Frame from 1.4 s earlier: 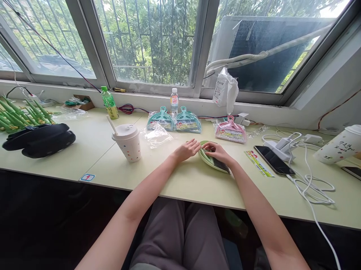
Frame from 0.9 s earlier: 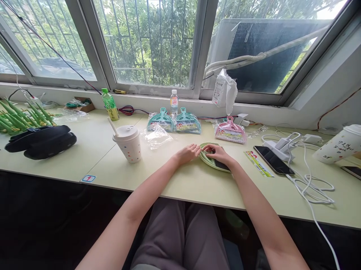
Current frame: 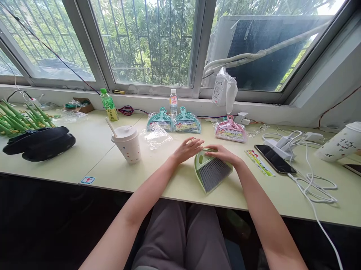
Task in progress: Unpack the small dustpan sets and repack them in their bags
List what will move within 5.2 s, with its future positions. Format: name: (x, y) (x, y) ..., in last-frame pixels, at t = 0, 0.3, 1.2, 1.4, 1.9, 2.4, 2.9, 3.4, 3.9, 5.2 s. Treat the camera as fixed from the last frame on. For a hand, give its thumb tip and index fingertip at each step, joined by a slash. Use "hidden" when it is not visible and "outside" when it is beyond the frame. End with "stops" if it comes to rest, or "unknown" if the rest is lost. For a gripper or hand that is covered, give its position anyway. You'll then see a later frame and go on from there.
green dustpan and brush set: (211, 169) (207, 168) (204, 162) (202, 162) (200, 160) (202, 158) (197, 146) (193, 143) (193, 144) (195, 137)
colorful label card: (260, 163) (260, 163) (260, 163) (260, 163) (260, 163) (260, 163) (260, 163) (217, 147) (225, 138) (199, 143)
left hand: (196, 150)/(201, 149) (195, 148)/(198, 147) (202, 147)/(202, 152) (201, 147)/(200, 152) (199, 148)/(198, 151) (200, 149)/(200, 148) (194, 145)/(193, 140) (189, 142)/(186, 138) (189, 141)/(186, 138) (194, 145)/(188, 135)
right hand: (204, 154)/(200, 151) (203, 150)/(202, 156) (203, 146)/(203, 149) (202, 146)/(202, 149) (201, 147)/(200, 149) (210, 140)/(209, 143) (224, 148)/(229, 142) (213, 148)/(219, 143) (221, 136)/(222, 137) (197, 146)/(196, 138)

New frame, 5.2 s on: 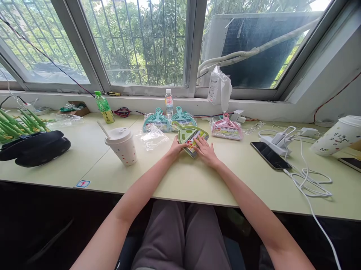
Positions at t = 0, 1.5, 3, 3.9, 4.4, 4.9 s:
green dustpan and brush set: (191, 137) (190, 137) (191, 136) (197, 140) (200, 138) (192, 146)
colorful label card: (192, 143) (194, 139) (194, 139) (198, 143) (200, 141) (191, 147)
clear plastic bag: (152, 137) (152, 137) (152, 137) (151, 145) (154, 144) (162, 140)
left hand: (190, 144)/(184, 135) (189, 144)/(181, 131) (190, 143)/(183, 131) (164, 142)/(162, 138) (171, 141)/(170, 140) unknown
right hand: (193, 146)/(192, 138) (209, 140)/(209, 139) (203, 138)/(199, 138) (203, 144)/(206, 141) (205, 143)/(208, 141) (198, 149)/(199, 145)

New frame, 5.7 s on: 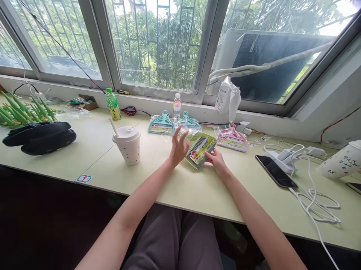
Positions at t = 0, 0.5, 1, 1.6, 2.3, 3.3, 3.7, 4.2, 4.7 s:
green dustpan and brush set: (199, 148) (202, 144) (203, 143) (201, 142) (204, 140) (204, 140) (206, 139) (208, 139) (212, 138)
colorful label card: (201, 149) (206, 148) (207, 148) (205, 147) (208, 145) (208, 145) (210, 144) (211, 144) (215, 143)
clear plastic bag: (190, 137) (198, 134) (199, 133) (199, 132) (202, 132) (204, 134) (206, 136) (208, 136) (212, 137)
left hand: (186, 141)/(186, 131) (196, 146)/(197, 141) (200, 149)/(200, 144) (198, 150)/(195, 138) (191, 139)/(197, 142) (194, 141)/(197, 142) (202, 149)/(201, 146) (206, 150)/(210, 149) (207, 153)/(211, 149)
right hand: (203, 152)/(205, 149) (207, 149)/(209, 146) (208, 150)/(216, 147) (207, 151)/(211, 146) (208, 148)/(208, 146) (207, 148)/(207, 146) (208, 148)/(209, 145) (211, 147)/(212, 144) (212, 147)/(215, 143)

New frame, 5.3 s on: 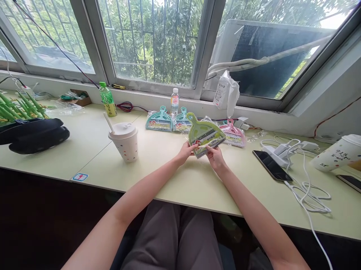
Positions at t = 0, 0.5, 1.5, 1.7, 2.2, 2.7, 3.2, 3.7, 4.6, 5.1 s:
green dustpan and brush set: (205, 136) (194, 130) (200, 140) (201, 143) (211, 136) (230, 135) (227, 130) (232, 133) stops
colorful label card: (207, 140) (198, 134) (202, 147) (202, 149) (212, 141) (230, 137) (227, 131) (234, 137) stops
clear plastic bag: (205, 135) (195, 131) (201, 142) (201, 144) (211, 136) (230, 134) (227, 129) (233, 133) stops
teal dustpan: (182, 121) (182, 121) (182, 121) (182, 121) (182, 121) (182, 121) (182, 121) (187, 121) (191, 147) (197, 142)
teal hand brush: (182, 122) (182, 122) (182, 122) (182, 122) (182, 122) (182, 122) (182, 122) (186, 121) (191, 147) (197, 141)
colorful label card: (181, 127) (181, 127) (181, 127) (181, 127) (181, 127) (181, 127) (181, 127) (182, 127) (193, 154) (199, 146)
clear plastic bag: (182, 123) (182, 123) (182, 123) (182, 123) (182, 123) (182, 123) (182, 123) (186, 122) (190, 147) (197, 142)
left hand: (200, 145)/(198, 143) (189, 140)/(187, 135) (189, 149)/(194, 142) (189, 150)/(195, 144) (198, 150)/(196, 139) (211, 141)/(211, 138) (217, 135)/(215, 127) (196, 135)/(198, 125) (172, 136)/(170, 139) (184, 135)/(186, 140)
right hand: (205, 145)/(208, 143) (218, 142)/(218, 138) (212, 144)/(218, 138) (212, 151)/(212, 146) (220, 148)/(220, 143) (238, 143)/(237, 140) (237, 138)/(242, 131) (227, 142)/(227, 133) (205, 155)/(198, 155) (211, 148)/(206, 149)

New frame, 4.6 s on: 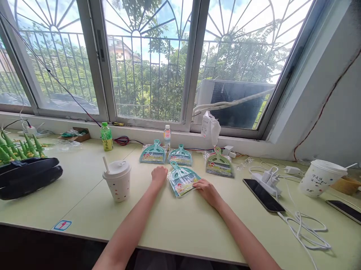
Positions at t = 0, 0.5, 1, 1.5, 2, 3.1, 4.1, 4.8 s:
teal dustpan: (184, 180) (188, 174) (190, 167) (201, 171) (197, 177) (200, 174) (205, 195) (183, 182)
teal hand brush: (184, 179) (188, 173) (190, 167) (201, 171) (197, 176) (199, 172) (200, 191) (219, 182)
colorful label card: (187, 187) (191, 178) (194, 173) (205, 179) (204, 184) (205, 178) (262, 197) (262, 197)
clear plastic bag: (183, 180) (188, 175) (188, 168) (186, 167) (176, 166) (148, 172) stops
left hand: (165, 168)/(164, 172) (176, 168)/(178, 172) (183, 170)/(184, 169) (189, 174)/(193, 174) (178, 164)/(179, 164) (183, 165)/(184, 163) (195, 178)/(198, 178) (176, 169)/(178, 173)
right hand: (197, 187)/(191, 188) (202, 180)/(198, 181) (200, 179)/(199, 180) (209, 176)/(213, 175) (207, 179)/(209, 175) (210, 175)/(212, 174) (197, 180)/(199, 180) (219, 169)/(216, 175)

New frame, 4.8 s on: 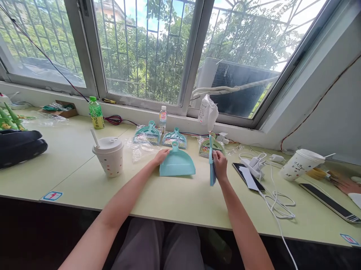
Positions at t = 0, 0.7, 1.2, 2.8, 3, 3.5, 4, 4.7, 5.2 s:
teal dustpan: (177, 163) (181, 170) (202, 182) (203, 179) (203, 179) (197, 171) (180, 153) (191, 163) (188, 150)
teal hand brush: (212, 164) (207, 171) (203, 182) (206, 180) (206, 180) (198, 172) (181, 154) (191, 161) (188, 150)
colorful label card: (249, 178) (249, 178) (249, 178) (249, 178) (249, 178) (249, 178) (224, 165) (189, 171) (190, 157)
left hand: (170, 151)/(172, 155) (172, 156)/(170, 162) (188, 172)/(187, 166) (185, 168)/(186, 171) (185, 167)/(188, 169) (195, 170)/(193, 161) (179, 156)/(174, 146) (190, 168)/(191, 159) (186, 158)/(181, 150)
right hand: (213, 152)/(210, 158) (204, 162)/(205, 162) (194, 170)/(195, 169) (194, 172)/(196, 171) (194, 171)/(196, 170) (209, 157)/(209, 156) (227, 169)/(224, 168) (194, 164)/(191, 162) (195, 159)/(196, 163)

